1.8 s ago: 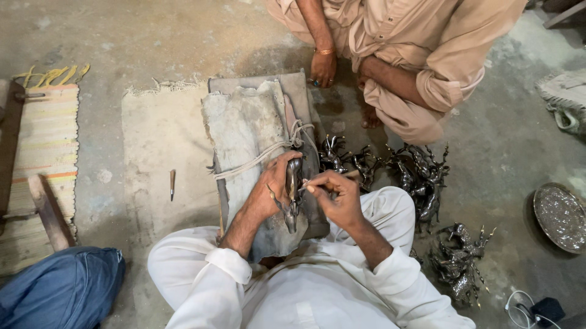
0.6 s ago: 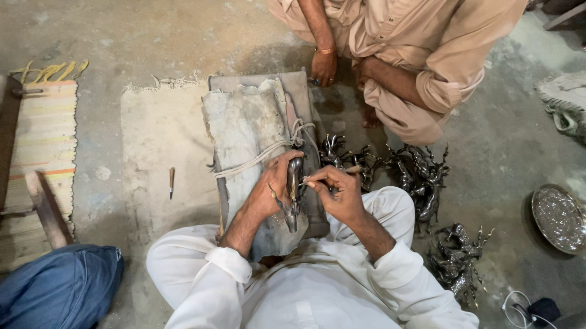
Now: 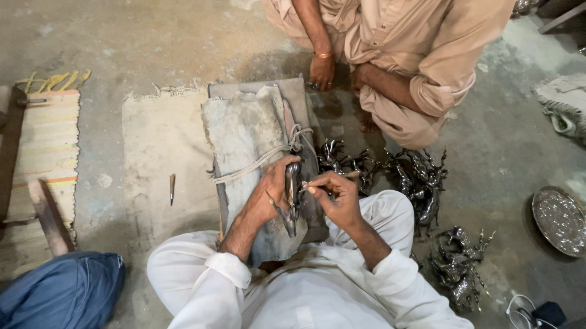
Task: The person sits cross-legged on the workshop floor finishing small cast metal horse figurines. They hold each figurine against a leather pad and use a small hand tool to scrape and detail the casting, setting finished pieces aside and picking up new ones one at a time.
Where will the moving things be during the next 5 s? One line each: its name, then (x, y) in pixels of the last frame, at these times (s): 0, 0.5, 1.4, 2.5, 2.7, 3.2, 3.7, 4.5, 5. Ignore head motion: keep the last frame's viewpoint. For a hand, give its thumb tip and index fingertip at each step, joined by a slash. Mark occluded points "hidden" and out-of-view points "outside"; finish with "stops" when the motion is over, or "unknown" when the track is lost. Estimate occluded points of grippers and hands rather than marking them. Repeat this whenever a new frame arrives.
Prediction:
small wooden-handled metal file: (330, 182) (310, 204) (320, 186) (321, 192) (323, 195) (323, 198) (324, 194) (321, 185) (323, 192)
left hand: (288, 193)/(293, 157) (284, 191)/(283, 154) (284, 191)/(282, 168) (279, 194)/(281, 169) (278, 191)/(280, 169) (271, 195)/(281, 172) (279, 189)/(280, 169) stops
right hand: (312, 189)/(312, 186) (285, 223)/(298, 191) (303, 194)/(300, 188) (306, 198)/(306, 195) (304, 199)/(307, 198) (306, 204)/(308, 203) (308, 196)/(307, 192) (308, 193)/(305, 190) (305, 198)/(306, 194)

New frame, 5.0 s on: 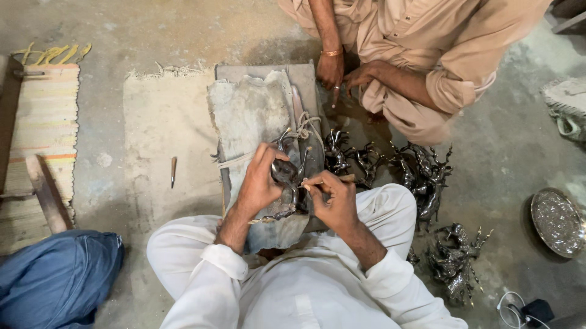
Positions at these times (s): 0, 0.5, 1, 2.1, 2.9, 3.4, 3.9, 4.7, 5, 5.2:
dark metal horned animal figurine: (288, 181) (289, 184) (289, 184) (309, 174) (299, 169) (300, 174) stops
small wooden-handled metal file: (327, 182) (327, 188) (326, 191) (323, 188) (333, 180) (343, 172) (321, 152) stops
left hand: (279, 179)/(283, 157) (274, 182)/(283, 160) (274, 182)/(282, 160) (284, 198)/(286, 177) (281, 160)/(279, 145) (288, 165)/(278, 157) (280, 164)/(277, 157) stops
right hand: (309, 187)/(309, 183) (309, 191)/(310, 189) (306, 198)/(310, 196) (312, 176)/(304, 178) (301, 199)/(317, 164) (324, 173)/(326, 162) (306, 157)/(303, 153) (302, 154)/(299, 152) (302, 156)/(301, 155) (302, 157)/(302, 156)

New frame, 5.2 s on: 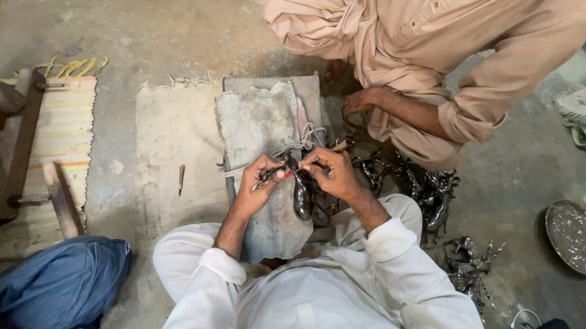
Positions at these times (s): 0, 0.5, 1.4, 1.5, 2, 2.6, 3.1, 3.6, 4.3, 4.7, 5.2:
dark metal horned animal figurine: (301, 185) (301, 184) (301, 186) (302, 186) (303, 190) (306, 194) (309, 194) (318, 191) stops
small wooden-handled metal file: (322, 158) (324, 161) (324, 165) (324, 166) (328, 173) (333, 178) (338, 176) (346, 174) (348, 181) stops
left hand: (284, 173)/(280, 169) (283, 172)/(279, 170) (286, 175)/(279, 169) (287, 175)/(280, 169) (276, 188)/(283, 177) (287, 193)/(289, 185) (295, 189)/(295, 183) (305, 182)/(306, 175) (304, 181)/(306, 174) (302, 183)/(305, 174) (299, 188)/(301, 177)
right hand: (306, 167)/(306, 165) (307, 168)/(307, 167) (308, 171)/(310, 170) (309, 172)/(311, 171) (311, 179)/(314, 176) (318, 184)/(319, 181) (322, 182)/(324, 181) (330, 179)/(331, 178) stops

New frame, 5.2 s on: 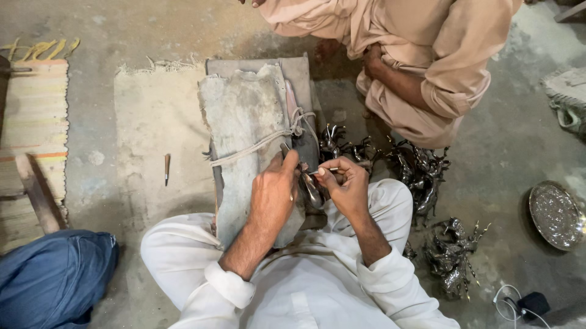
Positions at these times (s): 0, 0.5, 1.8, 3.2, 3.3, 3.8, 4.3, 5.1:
dark metal horned animal figurine: (307, 182) (308, 183) (307, 184) (290, 181) stops
small wooden-handled metal file: (340, 168) (340, 174) (340, 179) (316, 154) (315, 153) (315, 156) (314, 160) (319, 167)
left hand: (289, 175)/(291, 165) (289, 178)/(290, 166) (296, 169)/(296, 159) (272, 172)/(267, 169) (272, 171)/(268, 169) (271, 173)/(265, 170) stops
right hand: (322, 170)/(321, 169) (322, 175)/(322, 175) (322, 180)/(322, 178) (300, 161)/(296, 157) (299, 162)/(296, 158) (299, 165)/(298, 163) (298, 169)/(298, 167) (299, 175)/(301, 173)

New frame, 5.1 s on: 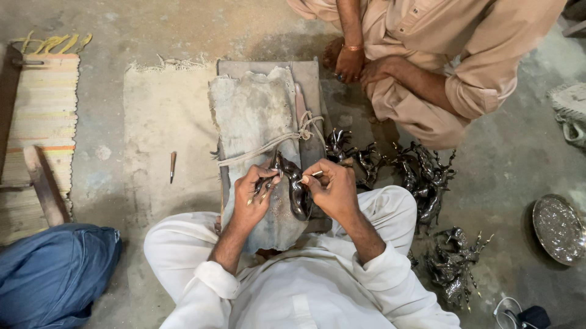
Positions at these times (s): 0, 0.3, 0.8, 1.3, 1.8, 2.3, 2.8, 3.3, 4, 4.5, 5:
dark metal horned animal figurine: (296, 186) (296, 185) (305, 181) (317, 185) (305, 191) (307, 194) (308, 194) (307, 194) (306, 194) (310, 193) (313, 195)
small wooden-handled metal file: (325, 171) (327, 173) (348, 184) (337, 198) (333, 196) (329, 195) (324, 194) (336, 186) (342, 179) (335, 160) (335, 158)
left hand: (278, 178)/(270, 175) (279, 177)/(271, 174) (279, 185)/(282, 169) (302, 180)/(296, 182) (302, 239)/(293, 170) (302, 218)/(304, 155) (304, 210)/(304, 156) (302, 207)/(301, 155) (301, 209)/(301, 156) stops
right hand: (304, 178)/(306, 176) (307, 180)/(309, 179) (335, 184)/(332, 185) (327, 189)/(319, 197) (303, 185)/(303, 187) (305, 185)/(309, 190) (316, 175)/(314, 188) (314, 183)/(315, 172) (323, 180)/(325, 170) (314, 167)/(315, 162) (312, 165)/(316, 161)

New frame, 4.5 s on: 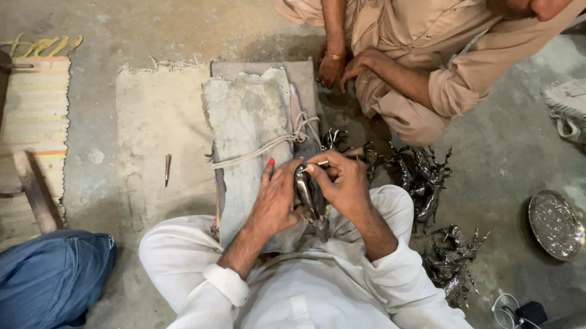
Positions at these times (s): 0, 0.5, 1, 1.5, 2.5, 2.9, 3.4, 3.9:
small wooden-handled metal file: (331, 161) (331, 159) (330, 158) (333, 165) (336, 180) (337, 185) (339, 171) (331, 161)
right hand: (311, 168)/(311, 163) (308, 167)/(312, 162) (309, 167)/(311, 162) (311, 175)/(312, 173) (316, 185)/(315, 180) (320, 194)/(315, 189) (319, 178)/(319, 175) (313, 164)/(313, 162)

